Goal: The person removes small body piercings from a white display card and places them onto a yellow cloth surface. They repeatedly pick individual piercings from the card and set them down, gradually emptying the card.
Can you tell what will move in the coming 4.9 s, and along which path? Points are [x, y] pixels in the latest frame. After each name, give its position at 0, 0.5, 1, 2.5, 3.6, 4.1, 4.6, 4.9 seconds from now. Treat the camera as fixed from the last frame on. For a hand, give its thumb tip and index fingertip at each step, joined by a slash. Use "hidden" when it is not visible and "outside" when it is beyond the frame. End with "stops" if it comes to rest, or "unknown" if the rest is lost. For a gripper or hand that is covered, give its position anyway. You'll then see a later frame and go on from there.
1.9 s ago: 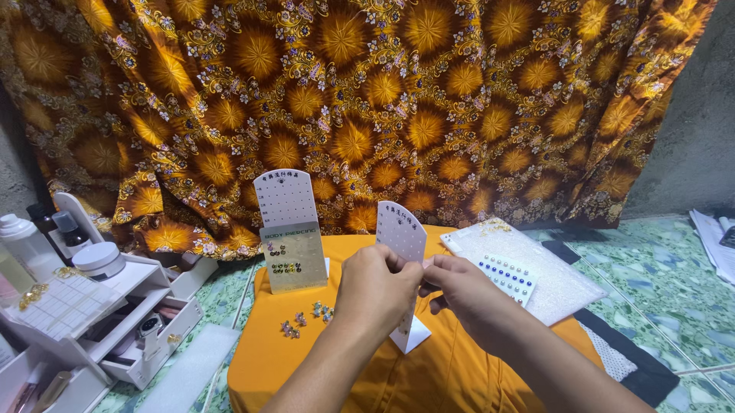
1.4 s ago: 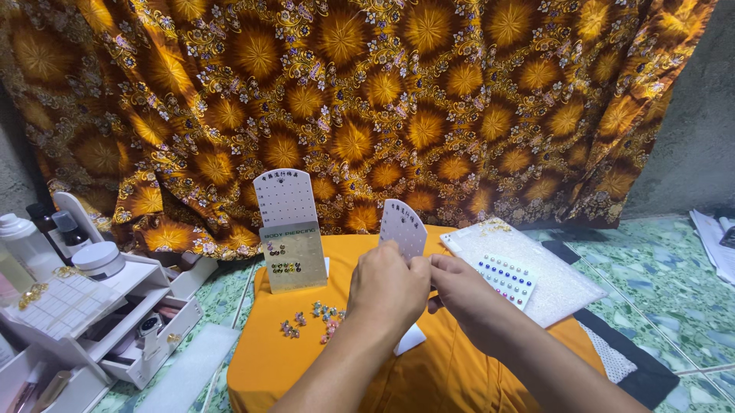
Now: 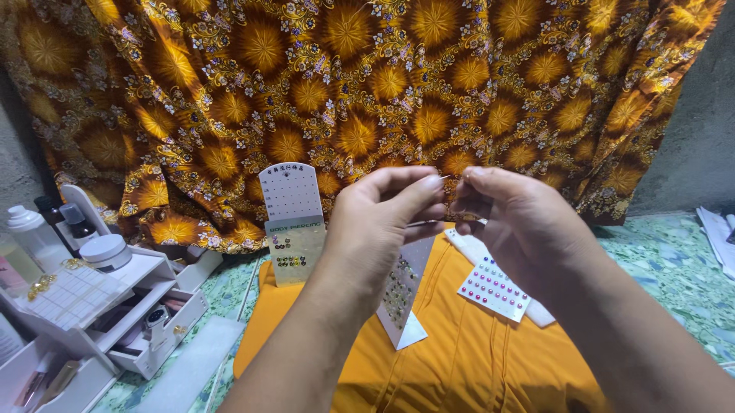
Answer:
small metal body piercing: [443, 177] [449, 170] [446, 164] [432, 166] [379, 185] [297, 325] hidden hidden
left hand: [430, 182]/[431, 179] [448, 173]/[446, 169] [444, 169]/[446, 168] [427, 169]/[426, 168] [367, 190]/[367, 188] [287, 317]/[280, 319] [296, 336]/[291, 337] [308, 298]/[304, 301]
right hand: [476, 168]/[464, 177] [460, 166]/[437, 175] [455, 164]/[439, 172] [450, 161]/[437, 165] [411, 192]/[412, 171] [442, 227]/[446, 201] [422, 250]/[421, 253] [434, 236]/[430, 242]

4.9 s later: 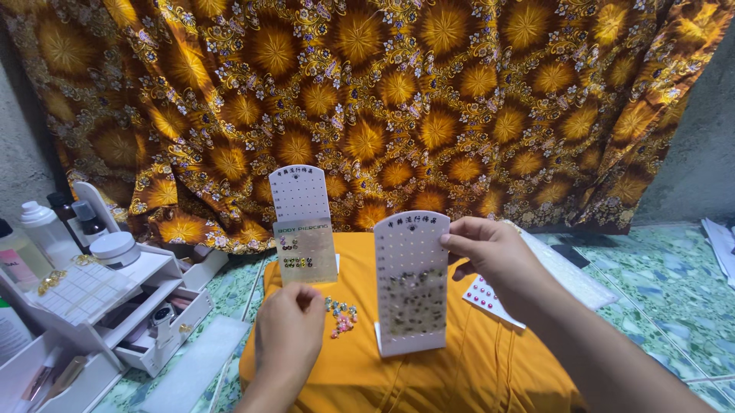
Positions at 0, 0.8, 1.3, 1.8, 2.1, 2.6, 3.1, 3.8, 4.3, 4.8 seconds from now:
left hand: [317, 296]/[313, 299] [390, 292]/[397, 290] [396, 294]/[401, 293] [400, 285]/[408, 299] [398, 287]/[405, 300] [398, 288]/[408, 304] [403, 287]/[412, 305] [394, 283]/[396, 289] [402, 283]/[414, 297] [406, 287]/[412, 301]
right hand: [443, 239]/[439, 245] [412, 295]/[419, 283] [412, 300]/[418, 294] [410, 294]/[416, 299] [409, 298]/[415, 281] [409, 296]/[418, 285] [408, 296]/[423, 284] [405, 294]/[414, 283] [412, 290]/[421, 282] [411, 288]/[425, 281]

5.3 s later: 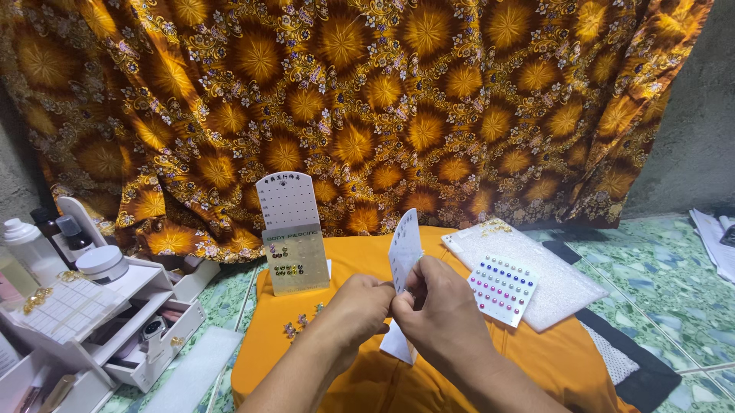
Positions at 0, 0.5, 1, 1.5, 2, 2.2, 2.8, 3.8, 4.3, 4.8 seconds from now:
white piercing display card with studs: [403, 276] [394, 281] [409, 299] stops
left hand: [396, 294]/[406, 308] [383, 276]/[396, 280] [364, 255]/[371, 259] [351, 221]/[361, 224] [353, 221]/[364, 222] [353, 223]/[364, 221] [357, 222]/[367, 222] [368, 221]/[374, 230] [361, 218]/[367, 227] [367, 225]/[373, 236]
right hand: [403, 296]/[417, 290] [402, 268]/[414, 262] [373, 231]/[376, 225] [372, 233]/[381, 224] [377, 229]/[381, 223] [379, 229]/[382, 221] [379, 229]/[382, 224] [377, 234]/[386, 226] stops

